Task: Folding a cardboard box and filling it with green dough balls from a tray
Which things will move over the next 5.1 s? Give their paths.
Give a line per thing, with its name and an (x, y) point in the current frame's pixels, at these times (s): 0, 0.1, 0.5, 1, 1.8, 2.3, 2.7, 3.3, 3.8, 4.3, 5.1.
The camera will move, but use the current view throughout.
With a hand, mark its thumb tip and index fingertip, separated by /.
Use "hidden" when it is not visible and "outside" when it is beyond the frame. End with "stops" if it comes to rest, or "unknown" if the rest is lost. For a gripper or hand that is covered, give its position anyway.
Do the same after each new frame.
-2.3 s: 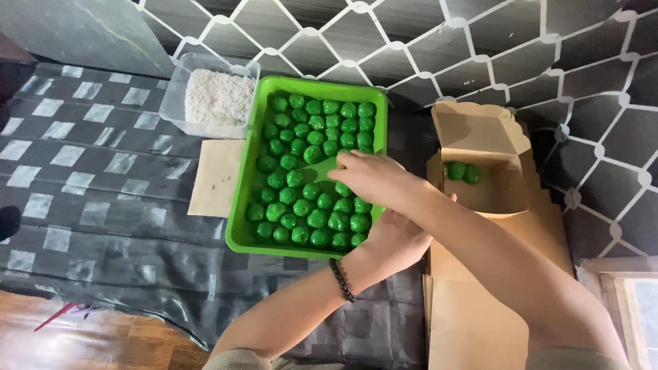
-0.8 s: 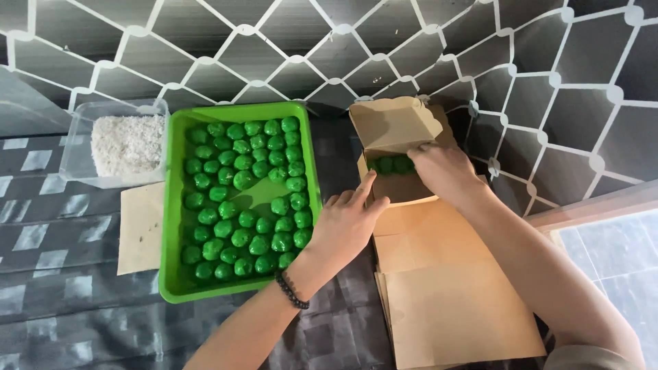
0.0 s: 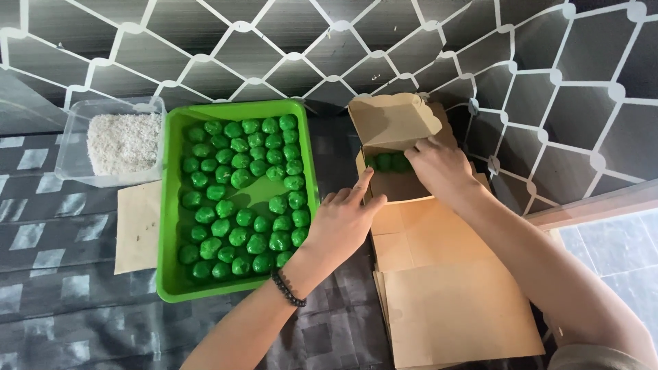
green dough ball: (278, 205) (278, 205) (278, 205) (278, 205) (275, 206) (274, 207) (314, 196) (376, 179) stops
left hand: (364, 208)/(376, 203) (366, 209)/(377, 203) (362, 206)/(375, 202) (366, 208)/(375, 201) (293, 165)/(296, 153) (231, 186)/(228, 194) (267, 194)/(263, 198) (363, 230)/(371, 201) (365, 235)/(373, 201) (365, 236)/(372, 202) (252, 205)/(248, 208)
right hand: (423, 157)/(416, 158) (424, 154)/(413, 152) (426, 155)/(416, 151) (426, 156)/(420, 156) (344, 184)/(336, 170) (282, 202)/(276, 204) (283, 200)/(276, 194) (382, 185)/(372, 170) (379, 185)/(357, 164) (381, 184)/(358, 156) (292, 196)/(286, 187)

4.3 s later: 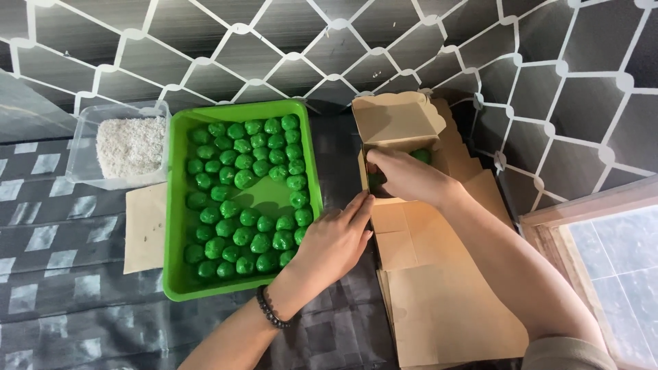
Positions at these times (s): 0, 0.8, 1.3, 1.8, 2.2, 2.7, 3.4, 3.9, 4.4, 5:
green dough ball: (299, 199) (299, 199) (299, 199) (297, 196) (295, 192) (393, 160) (388, 176) stops
green dough ball: (297, 183) (297, 183) (297, 183) (297, 183) (297, 183) (297, 183) (297, 183) (297, 183) (293, 183) (337, 169)
left hand: (367, 235)/(373, 200) (253, 205)/(249, 208) (213, 200)/(211, 204) (203, 202)/(202, 202) (220, 200)/(218, 202) (337, 213)/(338, 211) (366, 228)/(374, 196) (367, 230)/(371, 194) (361, 234)/(362, 217) (355, 225)/(354, 231)
right hand: (383, 182)/(360, 154) (294, 196)/(288, 187) (290, 184)/(287, 179) (302, 193)/(294, 194) (299, 203)/(307, 187) (397, 172)/(390, 151) (400, 184)/(380, 162) (378, 168)/(374, 153) (305, 189)/(290, 178) (302, 190)/(282, 183)

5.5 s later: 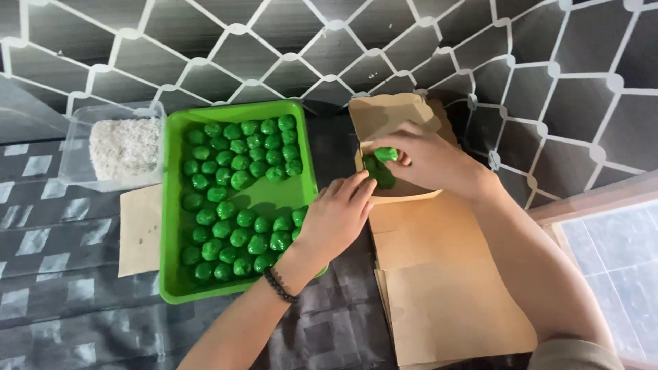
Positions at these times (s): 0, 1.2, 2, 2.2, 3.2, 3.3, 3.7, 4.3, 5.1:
green dough ball: (386, 154) hidden (405, 178) stops
green dough ball: (276, 173) (276, 173) hidden hidden (415, 165) (415, 168) hidden hidden hidden
left hand: (368, 201)/(374, 182) (340, 190)/(347, 177) (259, 191)/(259, 182) (259, 195)/(264, 183) (367, 197)/(369, 202) (366, 197)/(369, 203) (370, 196)/(368, 204) (366, 196)/(366, 206) (372, 191)/(387, 179)
right hand: (390, 166)/(372, 142) (379, 163)/(374, 143) (286, 180)/(271, 169) (288, 184)/(273, 174) (419, 177)/(415, 159) (420, 178)/(416, 159) (424, 173)/(413, 161) (434, 165)/(418, 154) (410, 172)/(406, 158)

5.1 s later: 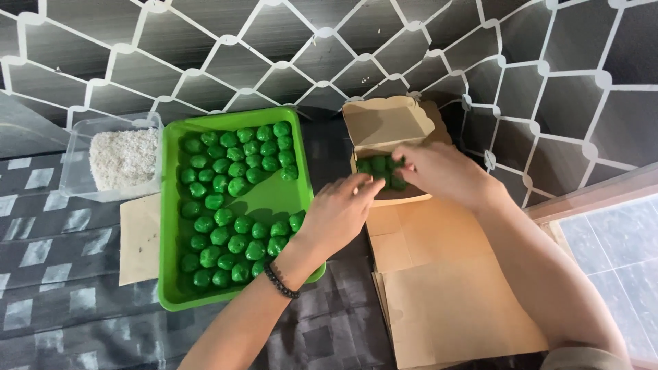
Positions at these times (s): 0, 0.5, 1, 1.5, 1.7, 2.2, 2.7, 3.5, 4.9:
brown cardboard box: (390, 157) (390, 157) (390, 157) (390, 157) (390, 157) (390, 157) (384, 155) (246, 171) (200, 158)
green dough ball: (407, 160) (407, 160) (407, 160) (407, 160) (407, 160) (407, 160) (399, 160) (274, 168) hidden
green dough ball: (365, 183) (365, 183) (365, 183) (365, 183) (365, 183) (365, 183) (357, 176) (203, 207) hidden
green dough ball: (382, 179) (382, 179) (382, 179) (382, 179) (382, 179) (382, 179) (372, 178) (220, 204) hidden
green dough ball: (398, 182) (398, 182) (398, 182) (398, 182) (398, 182) (398, 182) (391, 178) (241, 200) hidden
left hand: (365, 195)/(380, 182) (333, 188)/(332, 188) (62, 190)/(29, 194) (87, 178)/(82, 189) (89, 178)/(74, 187) (75, 179)/(59, 193) (134, 189)/(135, 181) (188, 177)/(198, 160) (149, 166)/(165, 152)
right hand: (404, 175)/(399, 161) (380, 169)/(389, 171) (286, 192)/(266, 173) (248, 199)/(233, 184) (263, 195)/(250, 182) (430, 161)/(446, 131) (422, 166)/(408, 162) (290, 181)/(296, 147) (127, 167)/(122, 170)

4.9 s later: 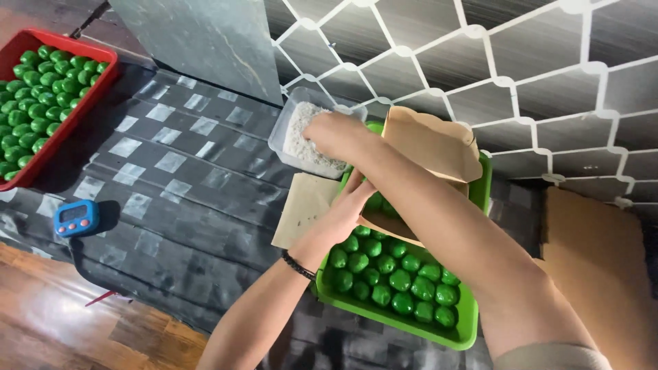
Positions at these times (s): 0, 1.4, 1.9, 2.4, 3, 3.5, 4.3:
brown cardboard box: (422, 180) (421, 175) (428, 177) (427, 178) (429, 176) (420, 178) (436, 183)
pinch of grated coconut: hidden hidden hidden hidden hidden (312, 118) (406, 216)
left hand: (390, 173)/(378, 154) (384, 173)/(372, 147) (379, 183)/(381, 155) (378, 183)/(368, 176) (381, 180)/(374, 159) (376, 179)/(380, 157) (389, 184)/(389, 165)
right hand: (320, 144)/(312, 143) (312, 141)/(299, 141) (317, 127)/(309, 132) (308, 148)/(305, 147) (309, 139)/(306, 143) (317, 121)/(312, 117) (413, 215)/(397, 208)

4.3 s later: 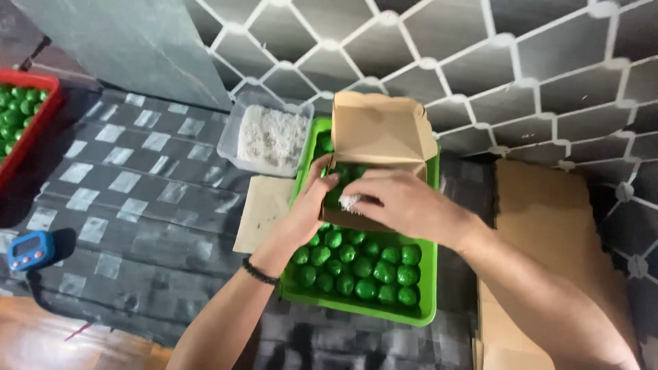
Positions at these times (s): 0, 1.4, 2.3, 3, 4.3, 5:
brown cardboard box: (378, 168) (452, 186) (477, 183) (473, 185) (465, 182) (448, 172)
green dough ball: hidden (479, 199) (502, 200) (500, 201) (492, 196) (473, 189)
green dough ball: hidden hidden hidden (422, 212) (415, 210) (401, 201)
green dough ball: hidden hidden hidden (444, 214) (439, 212) (422, 206)
green dough ball: hidden hidden hidden hidden (462, 219) (444, 212)
pinch of grated coconut: (350, 202) (410, 227) (433, 226) (463, 235) (435, 236) (411, 222)
left hand: (335, 174)/(336, 156) (406, 192)/(405, 171) (428, 186)/(428, 166) (427, 187)/(424, 169) (424, 189)/(416, 160) (403, 187)/(401, 157)
right hand: (355, 201)/(341, 196) (418, 229)/(411, 228) (440, 227)/(434, 228) (471, 236)/(466, 241) (480, 232)/(487, 240) (450, 212)/(444, 194)

